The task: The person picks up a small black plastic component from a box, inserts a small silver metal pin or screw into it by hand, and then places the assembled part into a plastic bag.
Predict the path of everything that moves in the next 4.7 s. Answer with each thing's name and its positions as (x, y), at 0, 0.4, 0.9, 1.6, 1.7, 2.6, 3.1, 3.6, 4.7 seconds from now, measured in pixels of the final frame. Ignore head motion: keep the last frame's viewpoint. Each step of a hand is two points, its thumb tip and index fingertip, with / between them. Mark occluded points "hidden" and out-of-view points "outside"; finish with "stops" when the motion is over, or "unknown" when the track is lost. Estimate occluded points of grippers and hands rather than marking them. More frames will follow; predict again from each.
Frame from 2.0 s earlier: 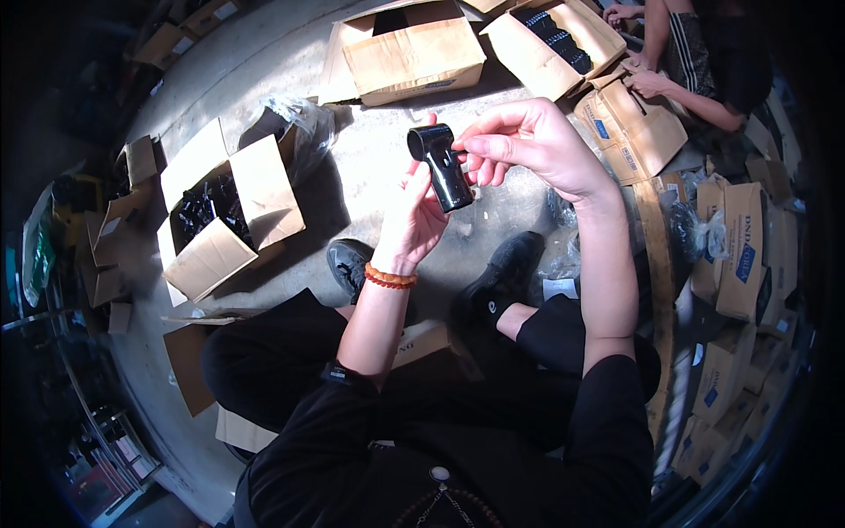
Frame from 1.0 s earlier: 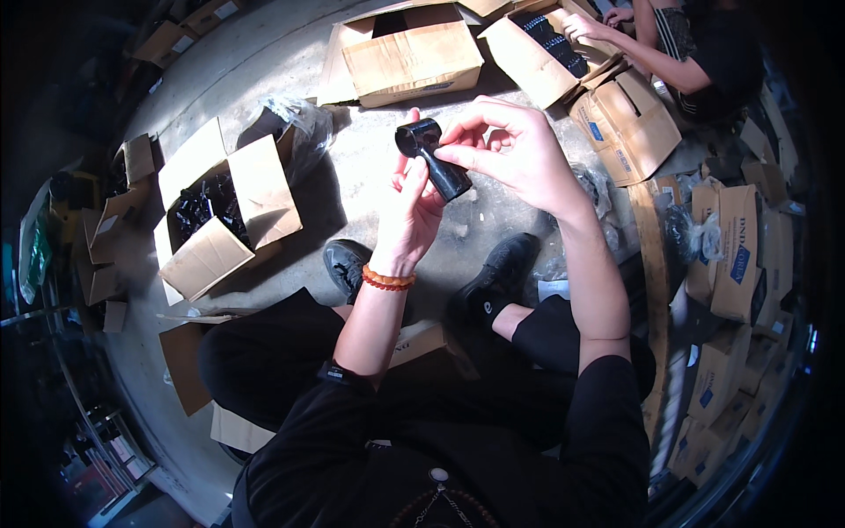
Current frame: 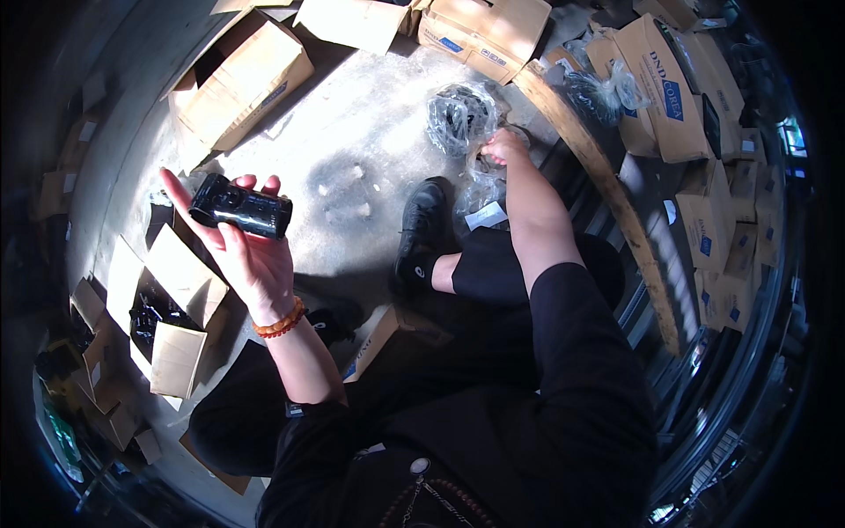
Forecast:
black T-shaped pipe connector: (240, 207) (280, 234) (296, 258) (252, 200) (250, 197) (246, 184) (243, 187) (235, 191) (338, 174)
left hand: (227, 231)/(180, 179) (291, 268)/(242, 216) (308, 272)/(282, 239) (230, 217)/(237, 192) (228, 214)/(234, 189) (223, 202)/(228, 183) (219, 204)/(226, 182) (213, 208)/(221, 185) (311, 178)/(332, 151)
right hand: (483, 153)/(489, 148) (490, 152)/(496, 147) (480, 152)/(489, 157) (479, 152)/(490, 146) (479, 151)/(490, 145) (487, 145)/(492, 149) (485, 149)/(488, 146) (491, 139)/(497, 143) (492, 171)/(499, 169)

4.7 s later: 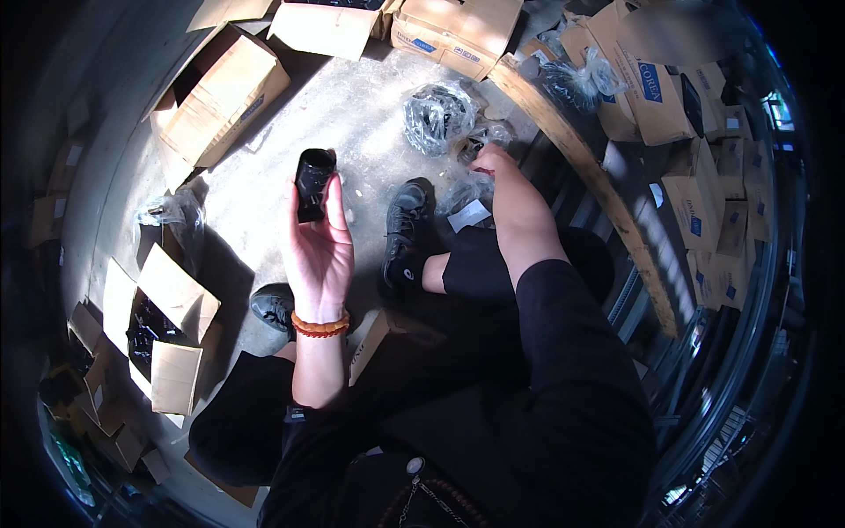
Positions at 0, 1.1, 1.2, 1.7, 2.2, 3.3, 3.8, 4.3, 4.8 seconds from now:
black T-shaped pipe connector: (313, 183) (290, 188) (286, 187) (235, 202) (189, 226) (187, 233) (183, 245) (187, 235) (189, 235)
small metal screw: hidden hidden hidden (241, 131) (211, 193) (207, 248) (210, 250) (211, 240) (218, 235)
left hand: (287, 189)/(306, 161) (260, 199)/(281, 166) (258, 200)/(277, 170) (214, 225)/(221, 199) (175, 253)/(179, 225) (169, 266)/(171, 222) (172, 274)/(168, 239) (176, 266)/(177, 233) (178, 263)/(179, 233)
right hand: (474, 168)/(481, 166) (463, 90)/(464, 89) (456, 62)/(457, 59) (249, 136)/(237, 121) (214, 191)/(198, 173) (225, 246)/(203, 242) (214, 250)/(210, 236) (220, 245)/(210, 230) (225, 240)/(219, 227)

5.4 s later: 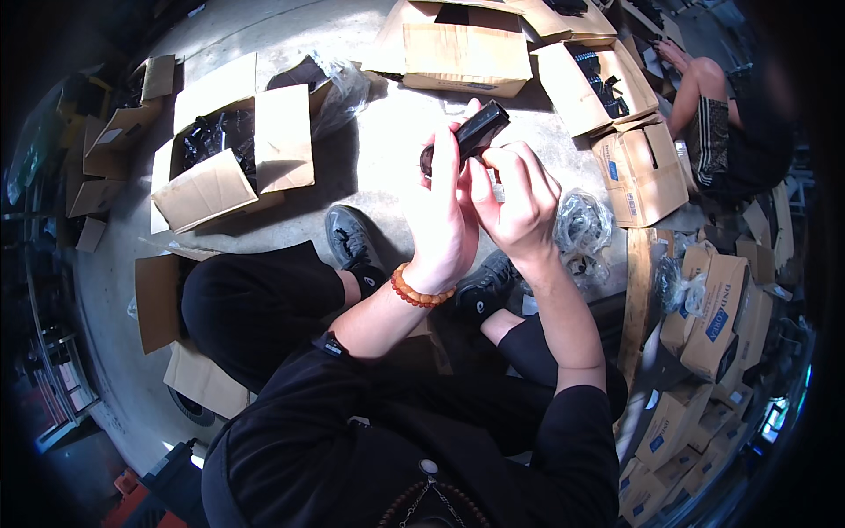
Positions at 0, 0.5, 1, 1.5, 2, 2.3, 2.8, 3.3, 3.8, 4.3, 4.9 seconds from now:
black T-shaped pipe connector: (469, 135) (470, 138) (466, 135) (465, 136) (467, 138) (471, 139) (491, 141) (404, 36) hidden hidden hidden
black T-shaped pipe connector: hidden hidden hidden hidden hidden hidden hidden hidden (200, 132) (378, 101) (441, 183)
left hand: (438, 140)/(454, 125) (436, 131)/(447, 109) (431, 132)/(443, 106) (429, 131)/(442, 104) (430, 132)/(442, 105) (435, 133)/(448, 105) (503, 141)/(495, 111) (413, 30)/(396, 36) (207, 121)/(201, 118) (351, 76)/(380, 83) (436, 163)/(445, 178)
right hand: (474, 167)/(488, 155) (470, 169)/(486, 157) (472, 166)/(486, 153) (470, 164)/(484, 152) (473, 164)/(486, 160) (480, 161)/(492, 158) (544, 119)/(530, 111) (521, 108)/(505, 104) (490, 124)/(482, 129) (396, 124)/(419, 75) (468, 138)/(463, 131)

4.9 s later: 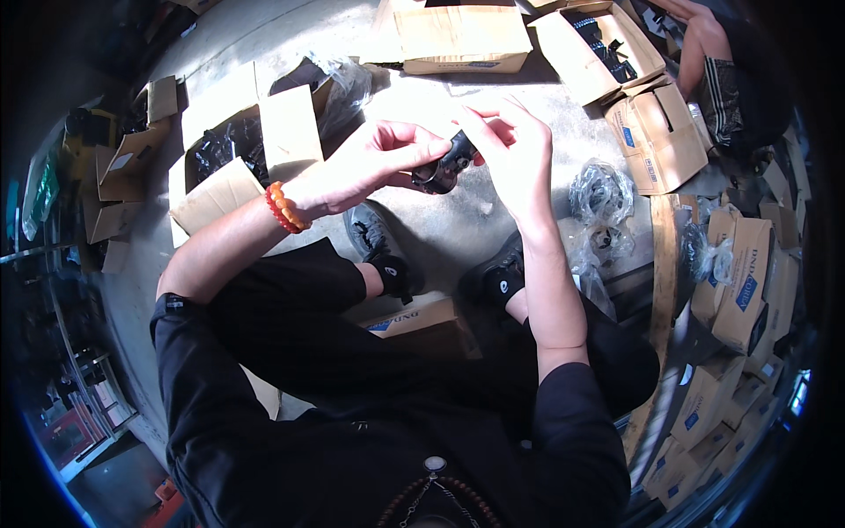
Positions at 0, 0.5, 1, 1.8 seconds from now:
black T-shaped pipe connector: (445, 164) (447, 142) (433, 100) (447, 110)
left hand: (437, 144)/(450, 158) (444, 146)/(454, 126) (411, 105)/(429, 88) (421, 121)/(437, 91)
right hand: (467, 115)/(461, 109) (468, 111)/(472, 100) (455, 123)/(468, 106) (450, 138)/(463, 122)

